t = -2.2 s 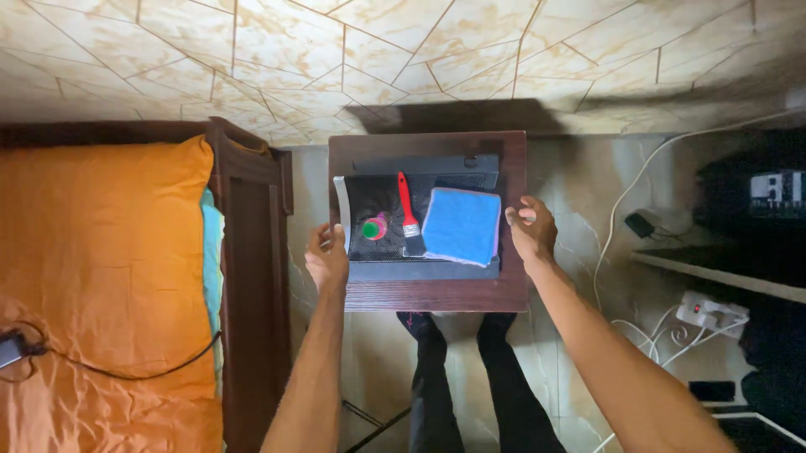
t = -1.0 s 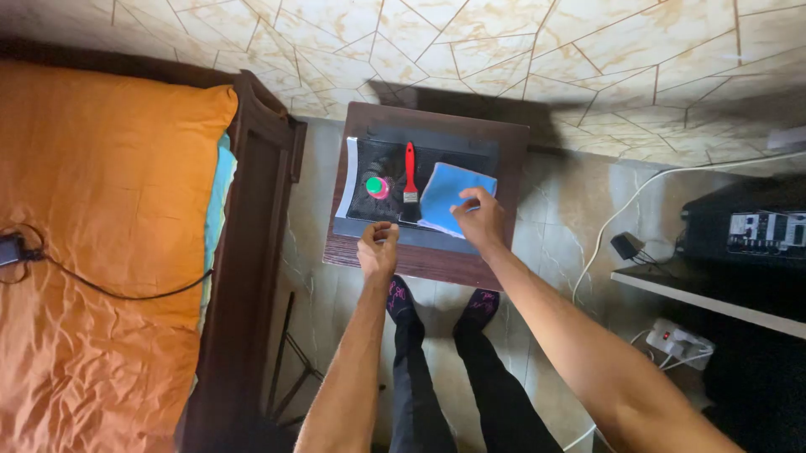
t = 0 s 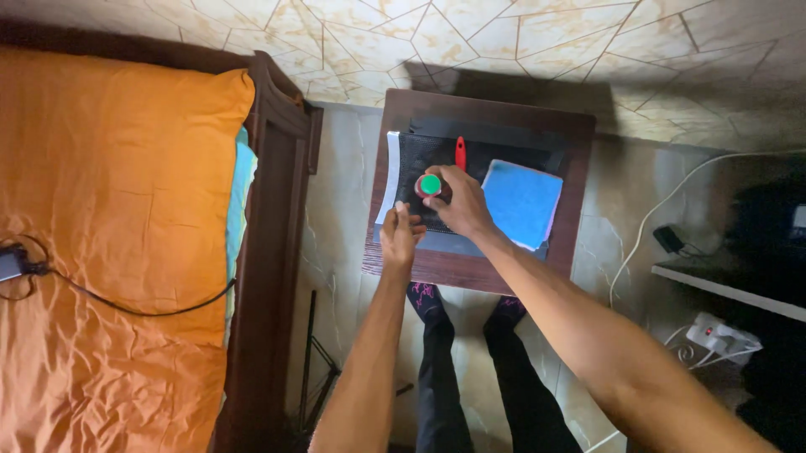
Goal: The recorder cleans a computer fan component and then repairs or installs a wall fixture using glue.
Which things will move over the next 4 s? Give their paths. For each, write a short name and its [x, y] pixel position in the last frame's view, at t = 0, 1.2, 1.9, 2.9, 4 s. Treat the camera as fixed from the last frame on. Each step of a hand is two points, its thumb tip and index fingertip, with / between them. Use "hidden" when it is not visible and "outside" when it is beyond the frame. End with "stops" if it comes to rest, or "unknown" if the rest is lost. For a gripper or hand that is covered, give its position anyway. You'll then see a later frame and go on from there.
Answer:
small pink bottle with green cap: [429, 186] [416, 238] [415, 235] outside outside
red-handled paintbrush: [461, 159] [461, 159] [452, 189] outside outside
left hand: [402, 204]/[412, 207] [407, 216]/[421, 225] [409, 212]/[424, 222] outside outside
right hand: [426, 203]/[430, 173] [458, 186]/[474, 166] [449, 192]/[457, 187] outside outside

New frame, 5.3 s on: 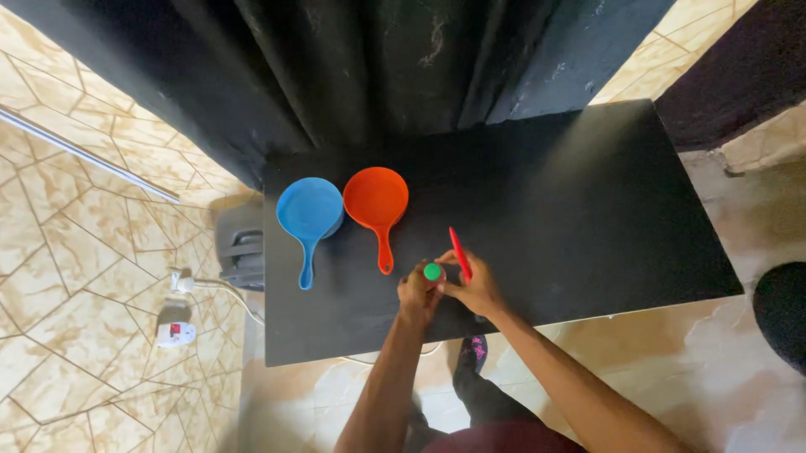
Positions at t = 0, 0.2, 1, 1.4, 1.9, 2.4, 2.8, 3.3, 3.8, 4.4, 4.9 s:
small pink bottle with green cap: [432, 273] [431, 262] [435, 235] stops
red-handled paintbrush: [463, 262] [461, 251] [459, 230] [473, 223] [456, 207] [441, 216] [436, 219] [448, 218] [448, 218] [448, 218] hidden
left hand: [423, 260]/[431, 267] [428, 256]/[436, 258] [423, 227]/[432, 231] [420, 232]/[426, 232] [424, 237]/[428, 235] [424, 237]/[428, 235] [423, 237]/[427, 235] [419, 239]/[418, 239] [421, 267]/[425, 270] outside outside
right hand: [440, 289]/[444, 264] [442, 273]/[442, 250] [435, 237]/[442, 226] [457, 232]/[465, 222] [467, 220]/[460, 195] [449, 216]/[442, 209] [450, 216]/[438, 209] [454, 221]/[439, 204] [458, 212]/[448, 190] [311, 348]/[304, 337] outside

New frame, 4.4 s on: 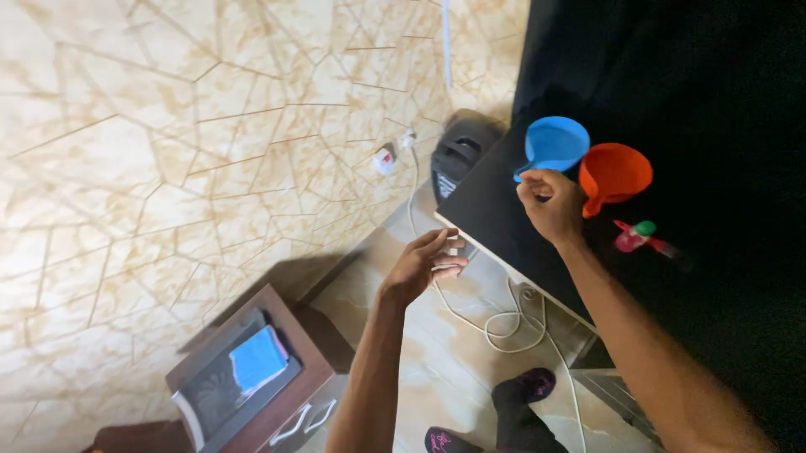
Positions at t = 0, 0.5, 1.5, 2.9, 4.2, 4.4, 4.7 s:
folded blue cloth: [258, 360] [258, 360] [258, 360] [258, 355] [168, 305] [155, 286] [176, 250]
left hand: [442, 234]/[457, 232] [203, 330]/[226, 305] [113, 398]/[128, 391] [235, 360]/[231, 366] [127, 312]/[131, 306] [112, 290]/[113, 285] [130, 248]/[133, 240]
right hand: [523, 184]/[526, 175] [281, 270]/[276, 256] [181, 325]/[180, 316] [252, 345]/[259, 332] [171, 286]/[178, 276] [154, 266]/[163, 259] [186, 230]/[194, 222]

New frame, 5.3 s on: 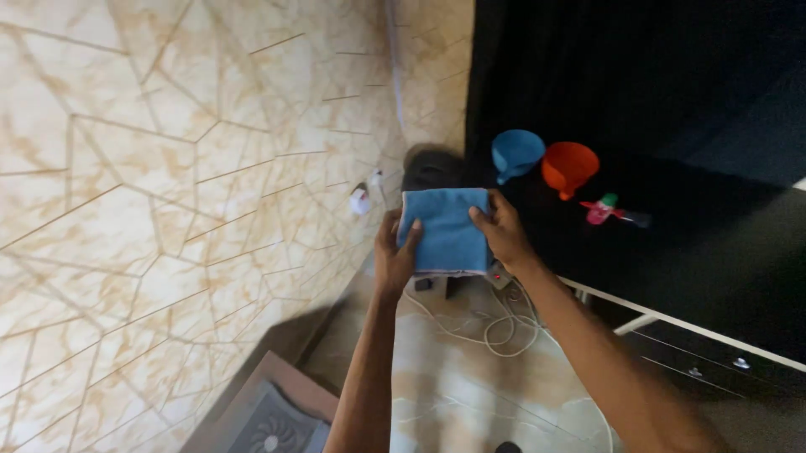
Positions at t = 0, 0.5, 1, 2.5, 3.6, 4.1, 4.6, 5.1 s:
folded blue cloth: [446, 232] [632, 220] [723, 190] [682, 245] [692, 237] [694, 247] [694, 247] hidden
left hand: [419, 221]/[413, 212] [607, 203]/[601, 193] [707, 168]/[701, 161] [664, 233]/[656, 225] [673, 255]/[677, 235] [687, 245]/[687, 218] [728, 163]/[719, 126] [678, 77]/[655, 38]
right hand: [471, 210]/[473, 198] [661, 208]/[663, 196] [758, 188]/[763, 186] [697, 251]/[700, 251] [687, 250]/[698, 231] [699, 224]/[704, 213] [734, 126]/[741, 112] [685, 56]/[692, 37]

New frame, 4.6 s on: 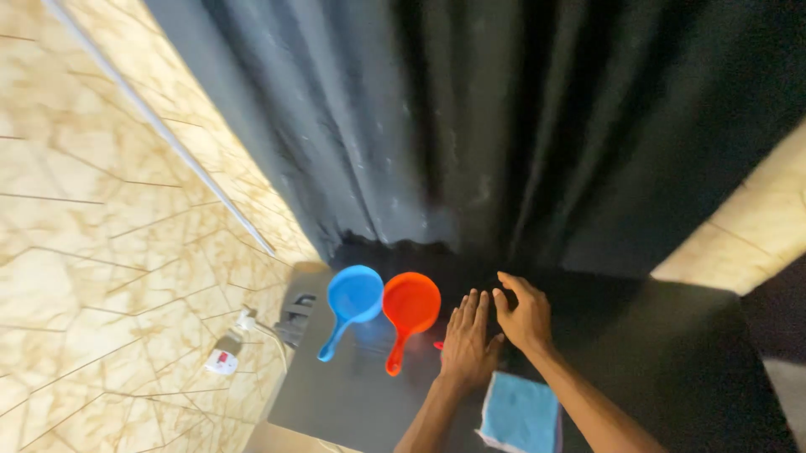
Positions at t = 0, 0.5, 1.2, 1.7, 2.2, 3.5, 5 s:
left hand: [501, 338]/[482, 293] [379, 289]/[337, 252] [14, 336]/outside outside outside outside outside
right hand: [497, 291]/[501, 273] [398, 247]/[399, 225] [144, 227]/[145, 186] outside outside outside outside

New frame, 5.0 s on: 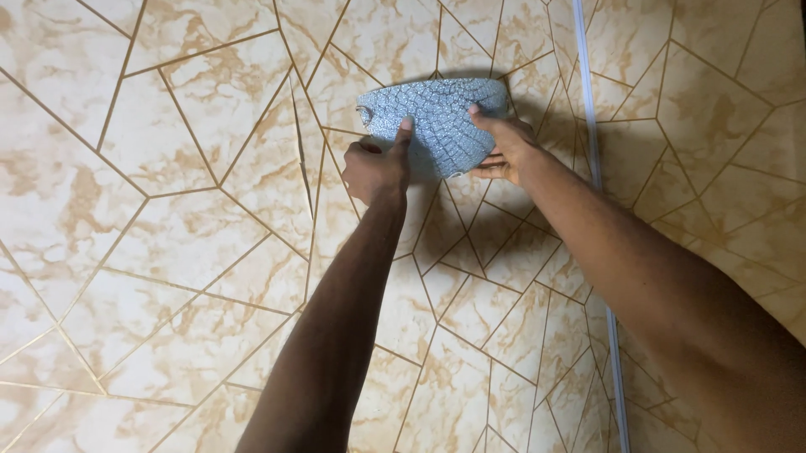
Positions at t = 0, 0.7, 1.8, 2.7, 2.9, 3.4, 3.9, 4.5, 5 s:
crackle-pattern glass lampshade: [435, 125] [434, 118] [435, 106] [466, 92] [472, 93] [476, 118] [418, 227] outside hidden
left hand: [415, 125]/[379, 154] [413, 114]/[376, 143] [409, 103]/[353, 129] [439, 90]/[377, 123] [443, 93]/[385, 127] [439, 124]/[374, 161] [369, 246]/[291, 283] outside unknown
right hand: [470, 108]/[477, 125] [469, 100]/[477, 122] [468, 89]/[478, 109] [505, 72]/[514, 94] [514, 73]/[522, 95] [524, 98]/[521, 121] [488, 195]/[495, 204] outside/[379, 426] outside

